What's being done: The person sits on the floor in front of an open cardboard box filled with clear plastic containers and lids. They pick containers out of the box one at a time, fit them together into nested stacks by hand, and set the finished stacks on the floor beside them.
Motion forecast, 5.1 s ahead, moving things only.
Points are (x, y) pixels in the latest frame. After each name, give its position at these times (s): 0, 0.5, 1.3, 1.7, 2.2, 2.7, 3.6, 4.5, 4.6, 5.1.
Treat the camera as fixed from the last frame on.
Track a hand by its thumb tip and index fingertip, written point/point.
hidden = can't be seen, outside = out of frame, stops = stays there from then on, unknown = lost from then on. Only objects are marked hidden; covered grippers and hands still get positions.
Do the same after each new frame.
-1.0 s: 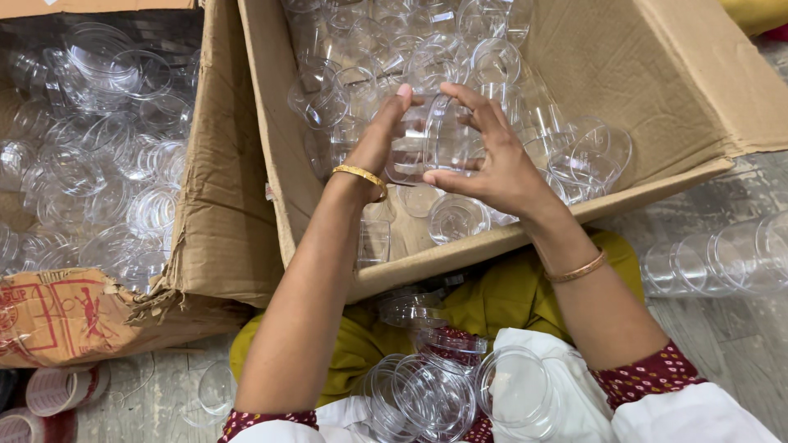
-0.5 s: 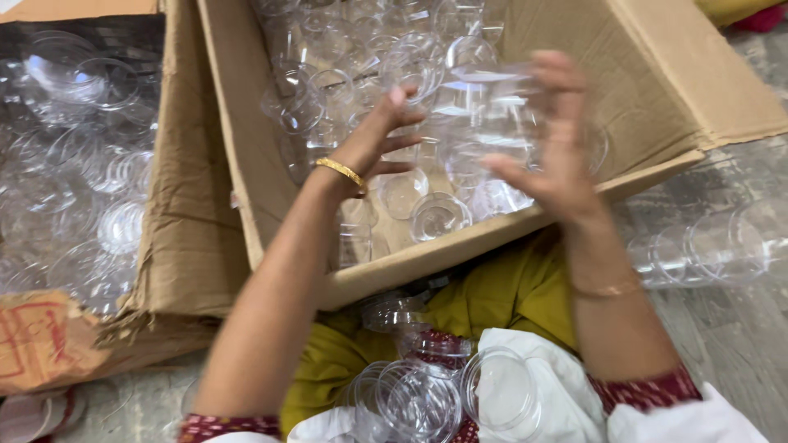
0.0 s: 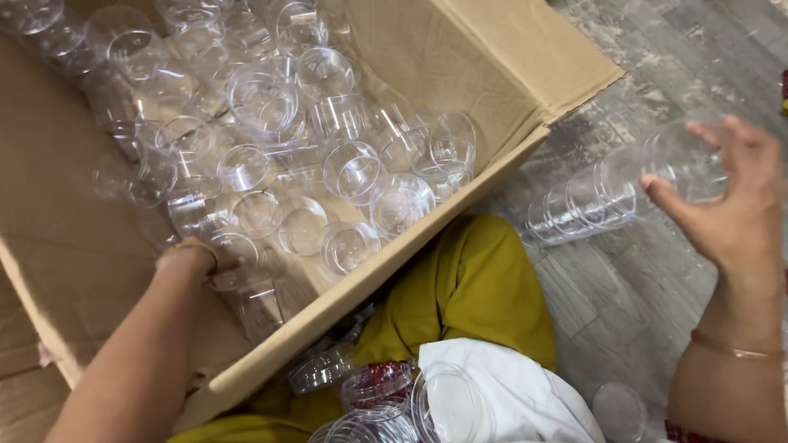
clear plastic container with lid: (683, 166) (677, 150) (680, 162) (691, 199) stops
clear plastic container: (232, 258) (232, 254) (189, 194) (211, 220) (224, 223) (227, 225) (217, 170) (229, 218) (234, 215) (263, 214)
clear round plastic lid: hidden hidden hidden hidden hidden hidden (326, 366) (273, 173) (278, 187) (286, 207)
left hand: (240, 269)/(202, 247) (261, 274)/(233, 221) (234, 214)/(176, 150) (265, 234)/(186, 178) (278, 240)/(206, 181) (273, 235)/(205, 182) (184, 172)/(151, 140) (148, 224)/(190, 146) (156, 215)/(197, 149) (217, 189)/(243, 163)
right hand: (643, 184)/(705, 132) (640, 182)/(699, 137) (626, 175)/(681, 135) (606, 220)/(731, 196) (602, 208)/(717, 182) (599, 215)/(706, 189) (353, 367)/(343, 343) (286, 187)/(290, 157) (289, 227)/(293, 169) (302, 264)/(269, 145)

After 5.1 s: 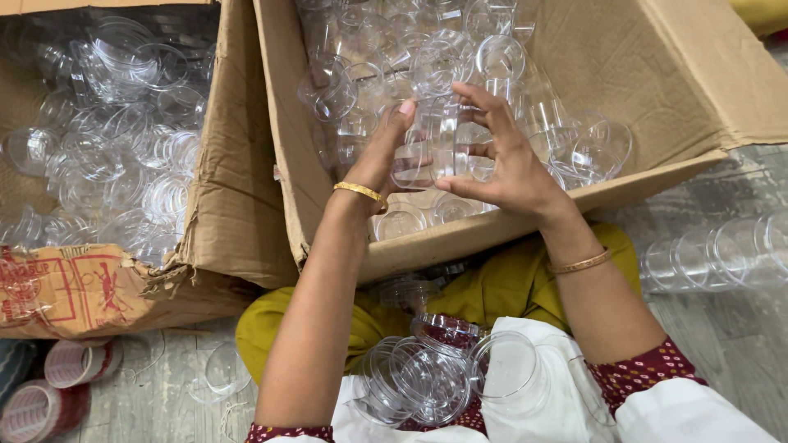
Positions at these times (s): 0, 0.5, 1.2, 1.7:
clear plastic container: (425, 141) (429, 147) (444, 143) outside
clear round plastic lid: (451, 139) (453, 144) (470, 140) outside
left hand: (405, 108)/(414, 104) (408, 108)/(414, 102) (412, 106)/(435, 101) (420, 172)/(417, 154)
right hand: (442, 189)/(460, 85) (438, 192)/(450, 92) (453, 182)/(478, 87) outside

